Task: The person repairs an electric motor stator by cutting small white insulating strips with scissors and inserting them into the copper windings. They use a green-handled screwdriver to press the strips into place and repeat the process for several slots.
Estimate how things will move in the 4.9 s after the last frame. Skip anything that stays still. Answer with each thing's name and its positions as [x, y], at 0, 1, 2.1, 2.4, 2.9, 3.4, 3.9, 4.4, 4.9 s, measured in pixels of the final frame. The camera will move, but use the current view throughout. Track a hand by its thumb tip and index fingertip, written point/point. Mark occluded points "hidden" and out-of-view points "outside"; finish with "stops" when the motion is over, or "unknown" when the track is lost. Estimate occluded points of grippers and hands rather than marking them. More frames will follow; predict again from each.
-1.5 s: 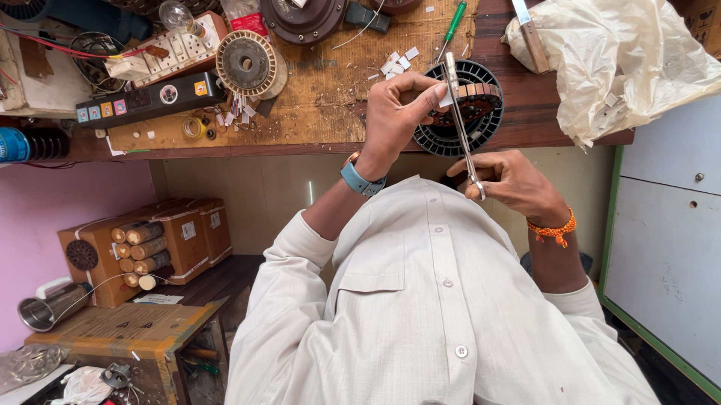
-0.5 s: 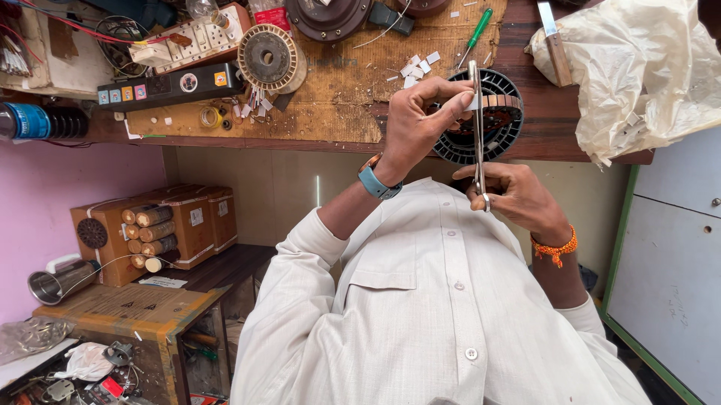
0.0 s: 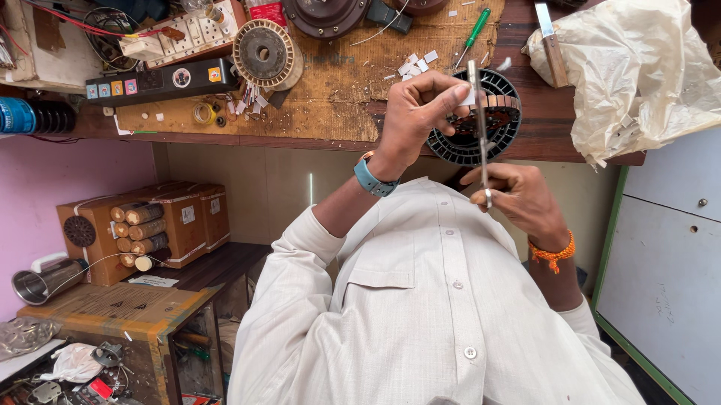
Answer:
metal scissors: [482, 141] [527, 101] stops
small white insulating strip: [466, 97] [465, 148] [464, 141] [468, 138] [457, 137] [462, 147] [466, 144] [460, 143] [462, 166]
left hand: [460, 88]/[468, 85] [456, 147]/[456, 145] [462, 139]/[458, 136] [469, 138]/[473, 132] [442, 135]/[454, 130] [459, 144]/[462, 138] [460, 141]/[459, 139] [457, 147]/[462, 134] [460, 172]/[457, 166]
right hand: [474, 194]/[472, 178] [471, 149]/[477, 138] [470, 138]/[473, 134] [478, 139]/[481, 136] [456, 138]/[468, 130] [465, 148]/[476, 142] [468, 142]/[475, 134] [465, 145]/[472, 142] [469, 170]/[471, 169]

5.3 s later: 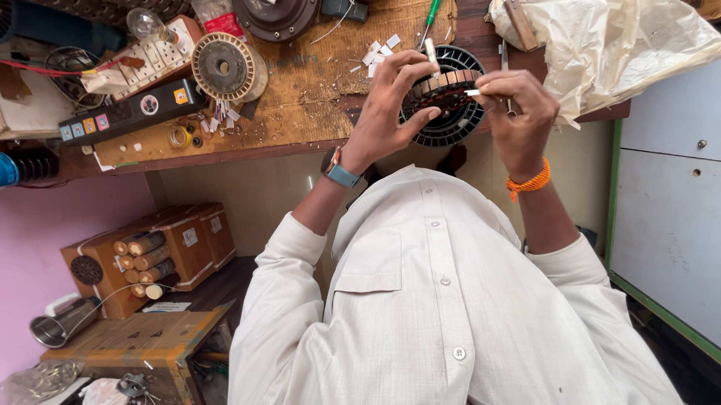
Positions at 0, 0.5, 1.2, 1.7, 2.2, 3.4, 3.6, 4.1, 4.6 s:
small white insulating strip: [472, 92] [462, 92] [463, 88] [467, 83] hidden hidden [455, 90] stops
copper-wound motor stator with shaft: [444, 87] [450, 84] [464, 81] [473, 75] [466, 75] [453, 84] stops
left hand: [440, 112]/[434, 66] [453, 103]/[449, 49] [469, 96]/[471, 67] [484, 88]/[482, 58] [475, 90]/[475, 64] [453, 98]/[445, 70] [454, 99]/[445, 68] [438, 94]/[446, 78] [444, 99]/[461, 81]
right hand: [476, 87]/[482, 86] [468, 97]/[474, 85] [487, 89]/[485, 88] [495, 98]/[493, 85] [490, 93]/[477, 83] [454, 98]/[459, 63] [456, 97]/[457, 70] [468, 96]/[462, 78] [475, 102]/[462, 75]

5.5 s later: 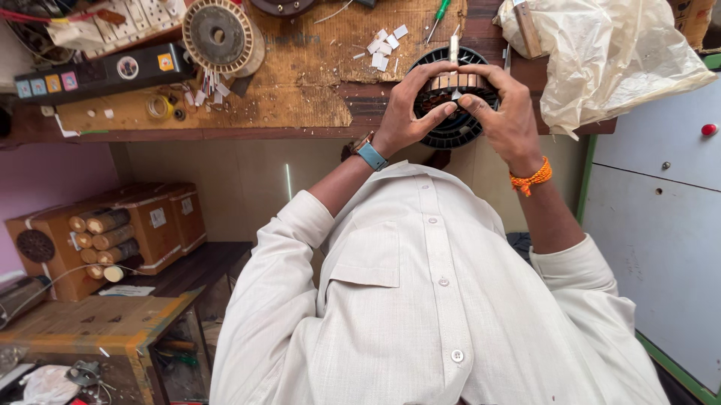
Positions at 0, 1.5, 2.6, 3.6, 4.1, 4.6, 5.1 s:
small white insulating strip: [456, 96] [468, 136] [473, 94] stops
copper-wound motor stator with shaft: [453, 84] [455, 91] [456, 88] [470, 88] [474, 86] [464, 92] [465, 96]
left hand: [454, 108]/[449, 70] [463, 142]/[471, 112] [448, 111]/[458, 77] [477, 107]/[479, 76] [480, 106]/[483, 73] [467, 117]/[474, 82] [464, 121]/[471, 84]
right hand: [455, 98]/[462, 71] [481, 136]/[482, 133] [475, 93]/[476, 92] [494, 97]/[495, 98] [484, 104]/[486, 96] [479, 96]/[487, 94] [468, 108]/[477, 104]

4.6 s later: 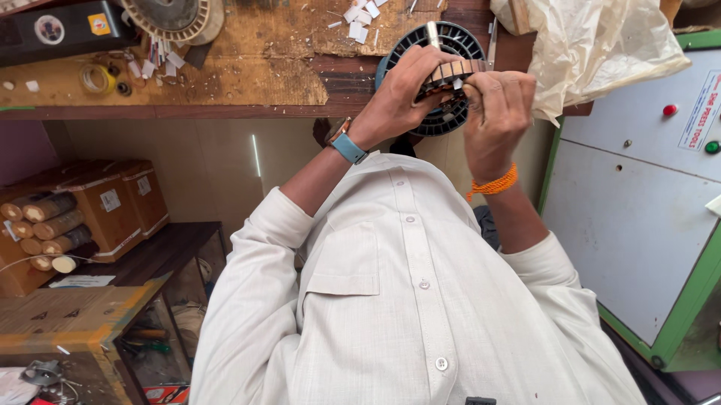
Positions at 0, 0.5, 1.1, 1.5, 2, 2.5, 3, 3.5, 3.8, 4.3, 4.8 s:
small white insulating strip: [457, 83] [453, 86] [458, 88] [450, 88] [451, 84] [478, 102] [503, 119] [488, 130] [486, 130] [492, 112] [497, 96]
copper-wound motor stator with shaft: [447, 74] [448, 78] [451, 79] [446, 78] [440, 72] [436, 86] [440, 69] [440, 69] [440, 69] [440, 69] [441, 78]
left hand: [449, 100]/[458, 64] [446, 103]/[455, 67] [450, 106]/[460, 66] [441, 109]/[452, 68] [442, 97]/[453, 57] [443, 103]/[452, 105] [467, 131]/[488, 106] [477, 132]/[480, 126] [487, 136]/[489, 121] [470, 121]/[470, 112] [449, 111]/[436, 62]
right hand: [463, 79]/[471, 78] [451, 92]/[461, 89] [462, 89]/[474, 89] [454, 89]/[464, 88] [455, 83]/[464, 86] [520, 121]/[519, 112] [507, 119]/[507, 113] [484, 135]/[498, 126] [480, 126]/[496, 126] [468, 122]/[482, 117] [500, 97]/[501, 83]

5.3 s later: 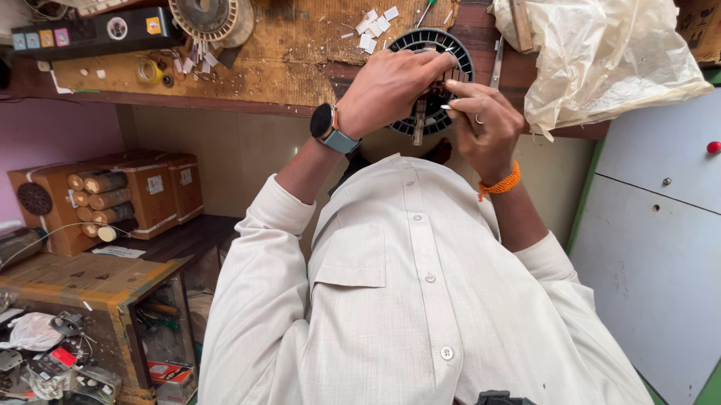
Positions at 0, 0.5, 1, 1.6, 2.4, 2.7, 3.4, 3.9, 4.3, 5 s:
small white insulating strip: [446, 107] [444, 105] [450, 86] [452, 85] [446, 89] [443, 92] [455, 50] [457, 58] [458, 62] [460, 70]
copper-wound motor stator with shaft: [434, 81] [439, 73] [449, 54] [446, 54] [440, 60] [440, 64] [441, 51] [450, 52] [453, 59] [465, 65]
left hand: [426, 86]/[448, 64] [430, 83]/[444, 36] [440, 69]/[448, 32] [439, 67]/[449, 36] [440, 70]/[440, 50] [439, 74]/[429, 51] [442, 67]/[444, 23] [455, 69]/[453, 19] [461, 73]/[457, 22] [466, 77]/[471, 33]
right hand: [453, 104]/[458, 103] [450, 102]/[454, 106] [452, 86]/[459, 86] [451, 80]/[465, 80] [445, 85]/[458, 84] [445, 90]/[456, 86] [460, 52]/[466, 48] [466, 60]/[469, 54] [470, 68]/[470, 66] [465, 80]/[460, 71]

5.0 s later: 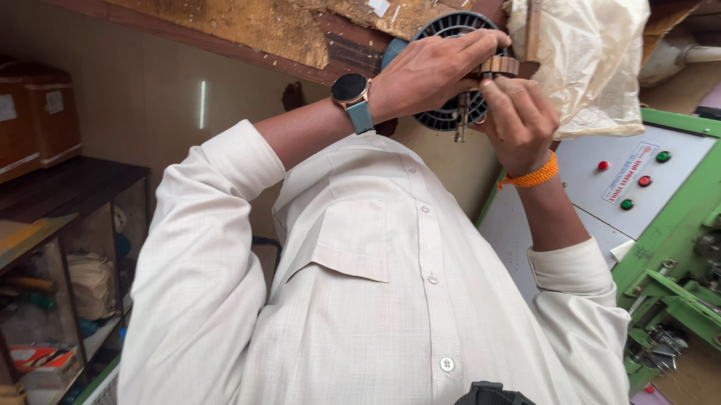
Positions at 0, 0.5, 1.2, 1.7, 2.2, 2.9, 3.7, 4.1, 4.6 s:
small white insulating strip: [487, 77] [487, 55] [490, 55] hidden hidden hidden [484, 59] [479, 69] [473, 72]
copper-wound motor stator with shaft: [482, 68] [482, 46] [481, 48] [481, 52] [479, 48] [479, 45] [478, 52] [473, 60] [469, 62]
left hand: [479, 81]/[501, 40] [478, 67]/[482, 28] [481, 69]/[481, 30] [480, 71]/[484, 28] [475, 67]/[482, 28] [476, 60]/[478, 21] [474, 69]/[485, 29] [468, 78]/[474, 42] [457, 81]/[470, 47]
right hand: [487, 88]/[488, 79] [505, 73]/[495, 61] [503, 82]/[495, 57] [496, 84]/[490, 59] [490, 74]/[488, 59] [489, 59]/[492, 57] [495, 72]/[490, 65] [480, 70]/[481, 68] [478, 82]/[481, 76]

